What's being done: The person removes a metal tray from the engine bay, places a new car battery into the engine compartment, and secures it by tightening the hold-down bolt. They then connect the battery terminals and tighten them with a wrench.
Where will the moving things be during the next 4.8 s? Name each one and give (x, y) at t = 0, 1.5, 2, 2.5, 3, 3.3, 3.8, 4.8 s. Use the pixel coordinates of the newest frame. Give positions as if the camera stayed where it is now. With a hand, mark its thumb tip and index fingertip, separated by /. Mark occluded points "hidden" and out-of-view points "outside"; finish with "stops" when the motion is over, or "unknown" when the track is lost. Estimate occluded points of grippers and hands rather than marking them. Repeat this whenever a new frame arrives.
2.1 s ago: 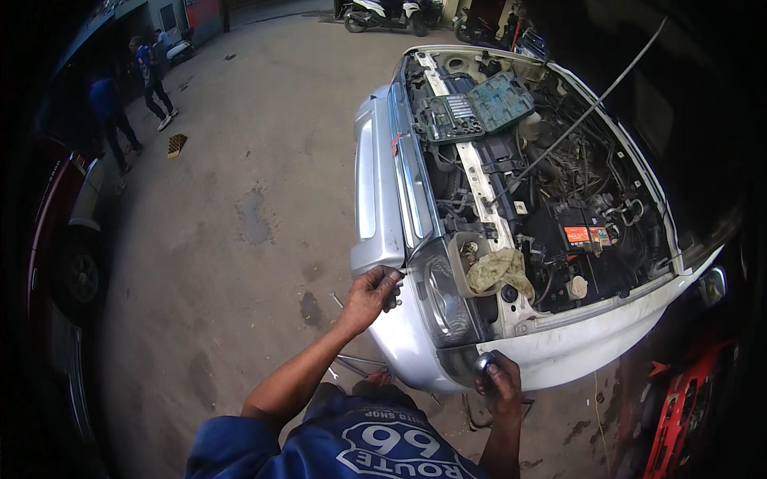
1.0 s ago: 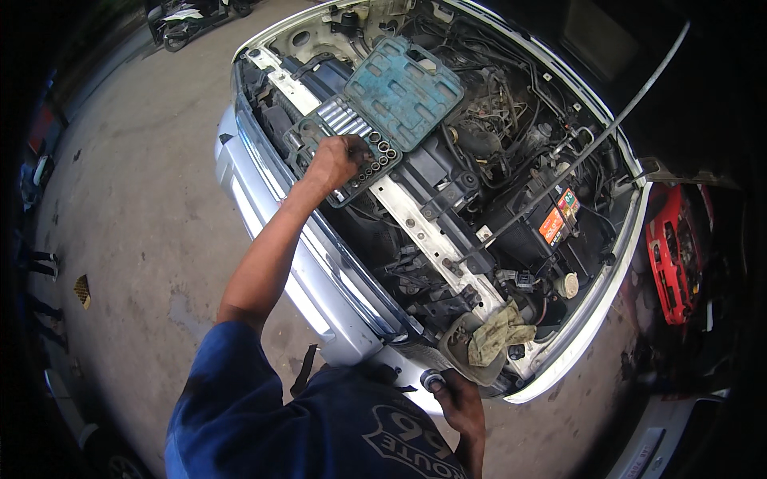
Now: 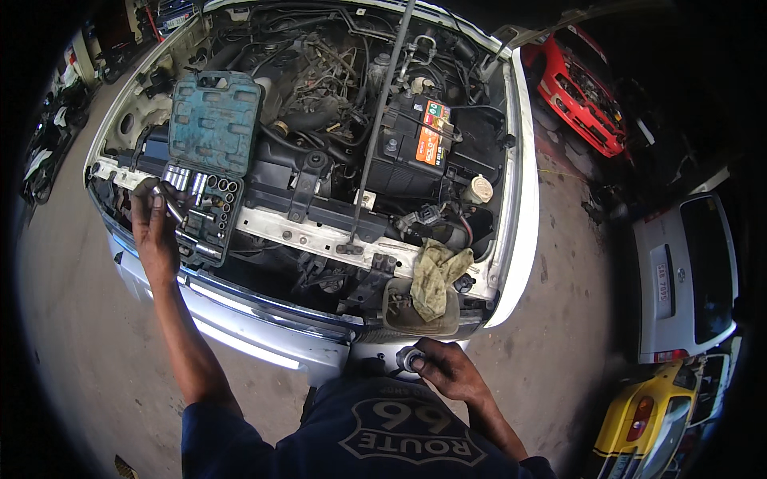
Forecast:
chrome ratchet wrench: (411, 360) (472, 324) (450, 304) (465, 299) (490, 238) (448, 103) (401, 88) (426, 120)
chrome deep socket: (171, 205) (444, 310) (435, 284) (443, 299) (453, 242) (425, 118) (390, 109) (390, 101)
left hand: (169, 196)/(168, 181) (465, 309)/(463, 299) (440, 266)/(441, 265) (452, 270)/(456, 264) (436, 262)/(438, 239) (339, 121)/(349, 111) (402, 117)/(383, 120) (401, 109)/(395, 107)
right hand: (413, 363)/(413, 359) (490, 310)/(468, 316) (444, 307)/(446, 278) (445, 315)/(458, 289) (474, 244)/(477, 226) (442, 112)/(449, 88) (407, 100)/(395, 74) (392, 91)/(399, 85)

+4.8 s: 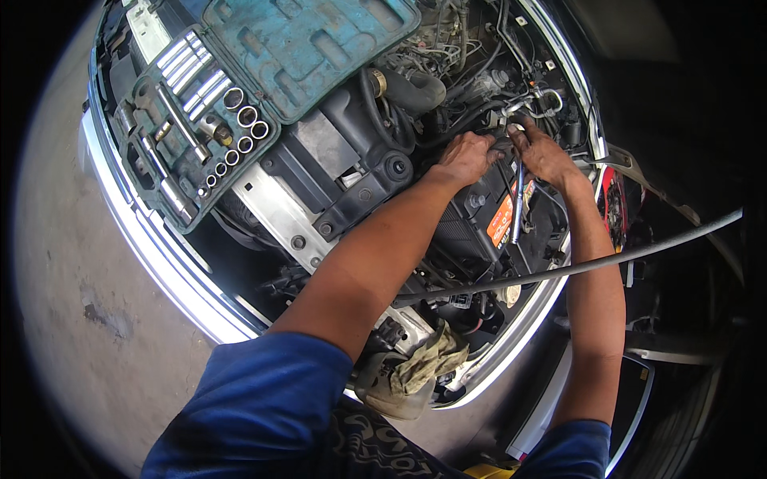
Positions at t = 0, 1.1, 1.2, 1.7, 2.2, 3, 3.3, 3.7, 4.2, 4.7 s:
chrome ratchet wrench: (519, 192) (552, 150) (547, 148) (468, 132) (619, 155) (515, 136) (522, 196) (500, 193) (480, 185) (481, 178)
left hand: (500, 156)/(491, 145) (496, 155)/(490, 149) (495, 155)/(490, 149) (494, 154)/(490, 142) (498, 156)/(476, 139) (493, 150)/(486, 138) (492, 150)/(480, 134) (496, 151)/(489, 139) (491, 154)/(484, 143) (491, 153)/(482, 143)
right hand: (514, 138)/(519, 133) (540, 154)/(551, 123) (536, 153)/(543, 120) (514, 150)/(498, 126) (655, 169)/(652, 167) (512, 145)/(506, 138) (516, 147)/(517, 130) (498, 147)/(511, 133) (500, 139)/(506, 140) (498, 156)/(499, 151)

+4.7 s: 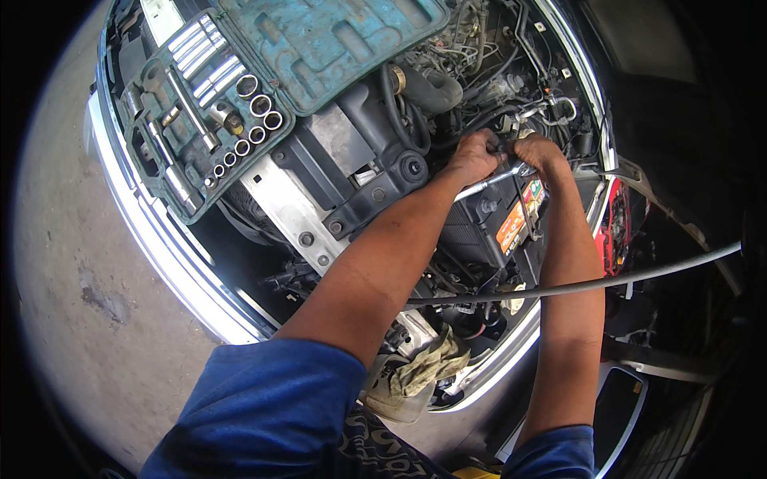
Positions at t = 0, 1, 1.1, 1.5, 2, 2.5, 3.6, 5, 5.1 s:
chrome ratchet wrench: (491, 182) (509, 190) (507, 189) (510, 189) (503, 186) (506, 187) (506, 186) (523, 84) (538, 99)
chrome deep socket: (501, 148) (495, 149) (493, 148) (499, 148) (496, 149) (496, 150) (492, 148) (514, 148) (518, 148)
right hand: (510, 161)/(511, 157) (539, 169)/(543, 174) (537, 170)/(542, 175) (508, 150)/(521, 140) (505, 145)/(517, 155) (505, 145)/(516, 154) (515, 193)/(519, 181) (522, 92)/(530, 78) (532, 103)/(537, 88)

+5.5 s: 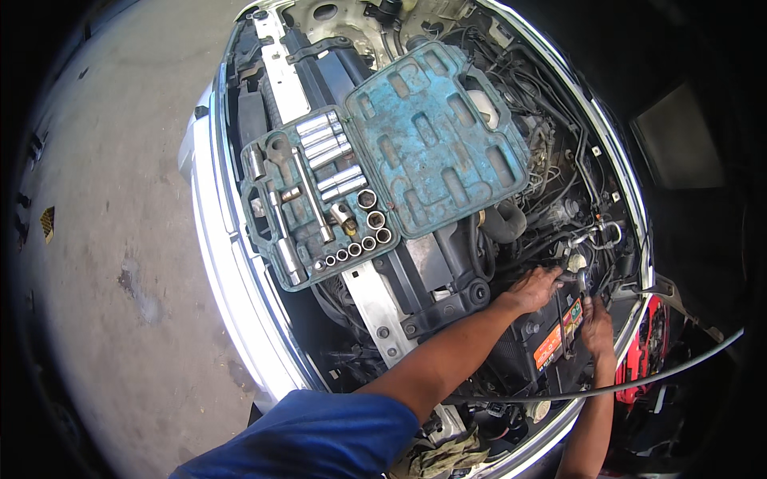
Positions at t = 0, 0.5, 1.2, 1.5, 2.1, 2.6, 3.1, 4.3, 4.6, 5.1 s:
chrome ratchet wrench: (585, 293) (570, 294) (580, 307) (563, 301) (603, 287) (570, 276) (595, 272) (586, 293) (583, 290) (582, 275)
left hand: (559, 286)/(557, 271) (559, 286)/(557, 271) (558, 284)/(551, 272) (557, 286)/(551, 270) (559, 286)/(551, 273) (554, 283)/(553, 264) (555, 286)/(549, 274) (560, 288)/(542, 273) stops
right hand: (588, 297)/(592, 290) (560, 310)/(557, 293) (582, 336)/(590, 322) (548, 330)/(543, 305) (609, 279)/(608, 285) (526, 302)/(526, 278) (605, 258)/(607, 260) (585, 299)/(592, 283) (574, 293)/(588, 271) (575, 281)/(585, 263)

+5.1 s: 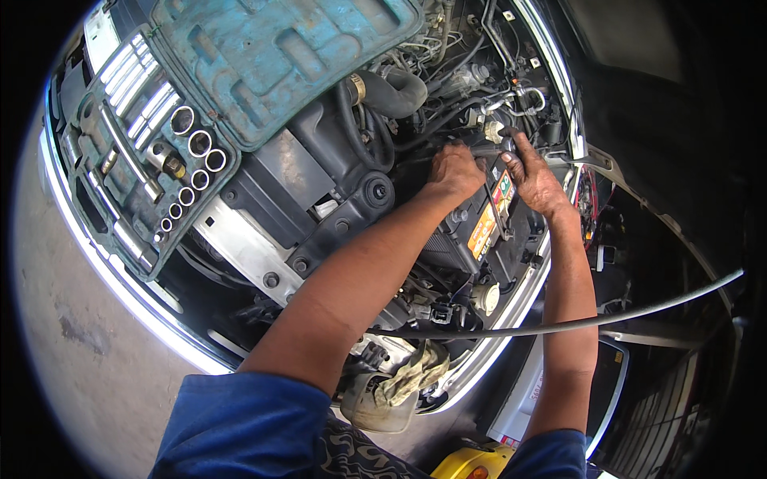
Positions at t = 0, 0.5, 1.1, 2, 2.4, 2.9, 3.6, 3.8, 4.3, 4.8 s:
chrome ratchet wrench: (509, 146) (508, 148) (514, 151) (545, 352) (489, 390) (474, 402) (465, 424) (468, 430) (436, 442) (444, 456)
chrome deep socket: (487, 151) (485, 150) (497, 148) (127, 131) (139, 90) (143, 98) stops
slim chrome deep socket: (116, 63) (116, 63) (116, 63) (116, 63) (116, 63) (135, 66) (258, 301) (315, 360) (408, 430) (436, 447)
left hand: (481, 163)/(457, 151) (487, 171)/(460, 144) (493, 160)/(496, 144) (170, 127)/(164, 93) (139, 102)/(148, 74) (133, 89)/(139, 55) (152, 65)/(172, 24) (141, 75)/(151, 34) (398, 430)/(404, 415) (422, 442)/(433, 434)
right hand: (502, 154)/(510, 133) (501, 152)/(506, 131) (503, 151)/(512, 138) (569, 330)/(564, 318) (507, 366)/(504, 354) (491, 377)/(488, 365) (478, 406)/(480, 395) (483, 411)/(482, 401) (445, 439)/(440, 424) (460, 448)/(447, 433)

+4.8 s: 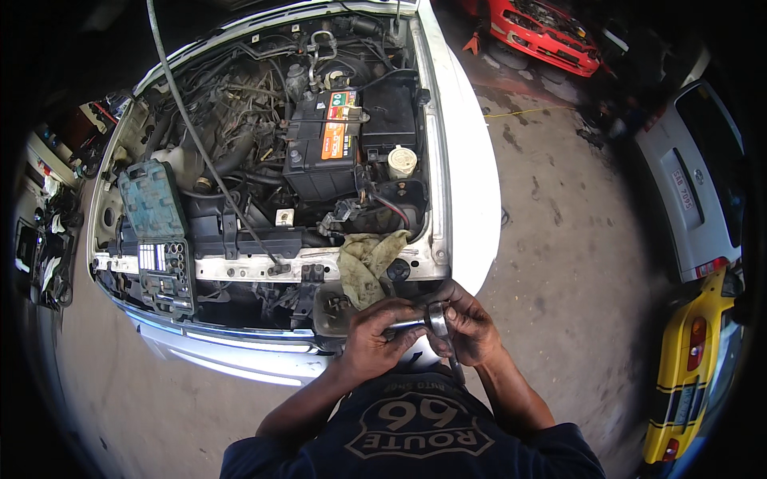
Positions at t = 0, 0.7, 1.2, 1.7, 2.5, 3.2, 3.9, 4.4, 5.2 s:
chrome ratchet wrench: (446, 335) (394, 95) (374, 94) (365, 97) (418, 88) (423, 96) (359, 98) (410, 85) (361, 97)
slim chrome deep socket: (407, 325) (379, 115) (367, 112) (369, 115) hidden hidden (366, 116) stops
left hand: (420, 332)/(417, 315) (354, 157)/(348, 144) (355, 135)/(348, 120) (355, 135)/(348, 120) (350, 138)/(342, 123) (349, 136)/(341, 124) (351, 136)/(343, 121) (348, 136)/(340, 123) (387, 185)/(370, 181)
right hand: (451, 314)/(434, 305) (388, 115)/(390, 96) (382, 101)/(358, 93) (371, 107)/(379, 99) (362, 110)/(364, 104) (359, 106)/(365, 100) (361, 108)/(361, 101) (359, 104)/(365, 98) (357, 97)/(359, 92)

